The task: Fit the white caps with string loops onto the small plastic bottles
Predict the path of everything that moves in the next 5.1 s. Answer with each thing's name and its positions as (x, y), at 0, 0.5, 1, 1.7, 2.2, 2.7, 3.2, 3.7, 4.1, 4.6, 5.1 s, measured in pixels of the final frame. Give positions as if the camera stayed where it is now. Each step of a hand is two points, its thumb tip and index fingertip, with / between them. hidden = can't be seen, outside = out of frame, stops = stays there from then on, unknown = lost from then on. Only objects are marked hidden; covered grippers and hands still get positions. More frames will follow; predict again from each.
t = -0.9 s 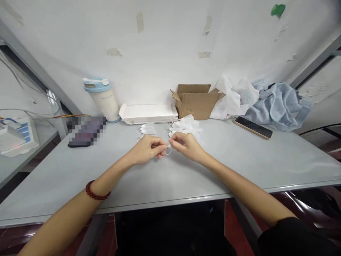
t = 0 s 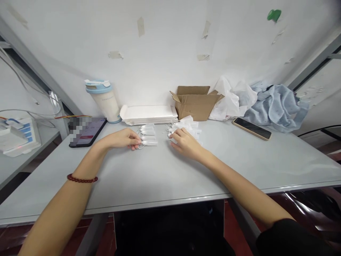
left hand: (143, 144)/(139, 149) (144, 134)/(139, 142) (152, 134)/(148, 142) (158, 136)/(158, 135) (161, 138)/(161, 142) (162, 138)/(162, 143) (163, 140)/(164, 145) (163, 142)/(164, 147) (164, 143)/(165, 148) (165, 143)/(166, 148) (165, 138)/(164, 146)
right hand: (172, 144)/(170, 140) (173, 142)/(173, 144) (172, 142)/(167, 140) (174, 131)/(173, 130) (173, 132)/(172, 131) (174, 132)/(173, 131) (175, 133)/(173, 133) (174, 133)/(173, 135) (174, 133)/(173, 135) (173, 134)/(173, 134) (175, 132)/(175, 132)

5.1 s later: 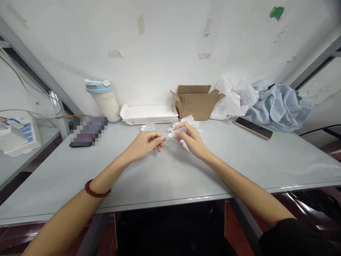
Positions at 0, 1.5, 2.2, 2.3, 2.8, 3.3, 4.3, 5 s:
small plastic bottle with white cap: (177, 132) (171, 132) (149, 133) (149, 133) (149, 134) hidden hidden hidden
small plastic bottle with white cap: hidden (189, 147) (189, 147) (189, 147) (189, 149) (183, 142) (178, 143) (177, 146)
left hand: (166, 138)/(164, 146) (161, 133)/(158, 140) (143, 131)/(138, 136) (142, 132)/(138, 136) (139, 126)/(138, 130) (154, 132)/(152, 137) (162, 131)/(165, 135) (167, 139)/(166, 143)
right hand: (176, 132)/(175, 131) (174, 133)/(171, 130) (190, 135)/(187, 138) (190, 139)/(190, 141) (187, 151)/(192, 151) (181, 144)/(183, 145) (173, 143)/(177, 148) (173, 147)/(175, 152)

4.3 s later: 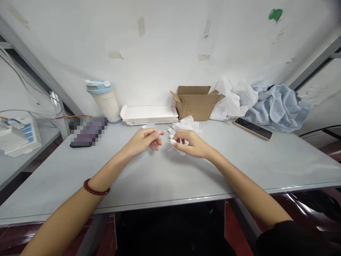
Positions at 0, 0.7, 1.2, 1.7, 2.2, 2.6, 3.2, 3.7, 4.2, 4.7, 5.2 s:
small plastic bottle with white cap: (178, 144) (177, 146) (177, 146) (177, 147) (175, 148) (175, 147) (172, 143) stops
left hand: (162, 131)/(165, 136) (167, 140)/(166, 144) (167, 142)/(168, 146) (167, 145)/(167, 150) (167, 146)/(167, 152) (167, 141)/(162, 152) (162, 135)/(158, 145) (165, 139)/(160, 146) (163, 134)/(161, 143) (164, 138)/(160, 145) (163, 137)/(158, 145)

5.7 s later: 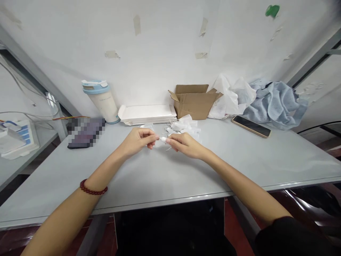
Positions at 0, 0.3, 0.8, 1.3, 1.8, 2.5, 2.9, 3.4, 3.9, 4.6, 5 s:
small plastic bottle with white cap: (168, 141) (150, 130) (148, 134) (149, 135) hidden hidden hidden hidden hidden hidden hidden
small plastic bottle with white cap: hidden (179, 146) (179, 146) (180, 148) (176, 143) (174, 142) (174, 142) (174, 142) (173, 144) (171, 144) (168, 139)
left hand: (161, 137)/(157, 142) (142, 126)/(139, 131) (144, 136)/(138, 140) (139, 126)/(136, 133) (162, 139)/(158, 148) (165, 137)/(159, 149) (164, 137)/(159, 148) (165, 138)/(162, 148) (166, 140)/(163, 148) (163, 136)/(161, 145) (160, 135)/(156, 142)
right hand: (167, 140)/(175, 150) (173, 140)/(171, 140) (180, 146)/(179, 144) (182, 149)/(181, 148) (177, 147)/(175, 144) (174, 145)/(173, 145) (174, 144)/(174, 145) (173, 145)/(174, 145) (171, 146)/(173, 146) (170, 146)/(171, 146) (167, 143)/(170, 144)

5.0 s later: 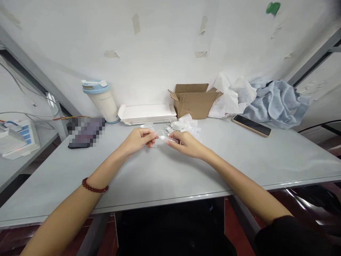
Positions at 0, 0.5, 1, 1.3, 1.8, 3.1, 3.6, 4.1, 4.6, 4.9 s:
small plastic bottle with white cap: (168, 139) (168, 139) (168, 139) (168, 137) (152, 124) (147, 129) hidden hidden hidden hidden
small plastic bottle with white cap: hidden hidden hidden hidden hidden (175, 136) (169, 135) (169, 134) (167, 135) (167, 135)
left hand: (160, 134)/(156, 141) (161, 135)/(157, 142) (162, 134)/(157, 143) (157, 127)/(158, 137) (143, 121)/(141, 127) (139, 124)/(139, 129) (152, 126)/(152, 136) (157, 133)/(154, 140) (156, 130)/(155, 136) (158, 131)/(156, 137)
right hand: (167, 143)/(170, 144) (168, 141)/(171, 146) (168, 141)/(172, 147) (167, 140)/(170, 144) (169, 140)/(170, 135) (176, 142)/(170, 141) (170, 142)/(166, 142) (171, 140)/(170, 140) (169, 139)/(166, 135) (169, 140)/(167, 135)

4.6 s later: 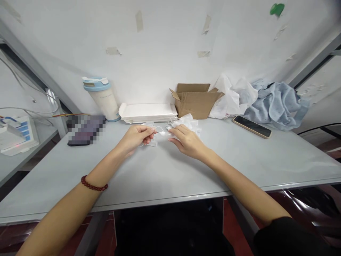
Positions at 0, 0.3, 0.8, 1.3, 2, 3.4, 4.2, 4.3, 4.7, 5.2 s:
small plastic bottle with white cap: (167, 134) (167, 135) (168, 134) (168, 136) (168, 138) (147, 122) (147, 124) (147, 124) hidden hidden
left hand: (157, 129)/(155, 135) (159, 130)/(157, 136) (158, 130)/(157, 136) (159, 133)/(158, 139) (163, 136)/(159, 144) (139, 122)/(138, 126) (137, 123)/(137, 125) (138, 123)/(138, 124) (152, 127)/(152, 127) (163, 137)/(162, 141)
right hand: (170, 139)/(167, 134) (170, 139)/(168, 135) (170, 138)/(168, 134) (169, 141)/(169, 137) (170, 139)/(169, 137) (173, 138)/(169, 132) (174, 135)/(169, 133) (174, 132)/(170, 130) (175, 128)/(175, 125) (173, 129)/(174, 125)

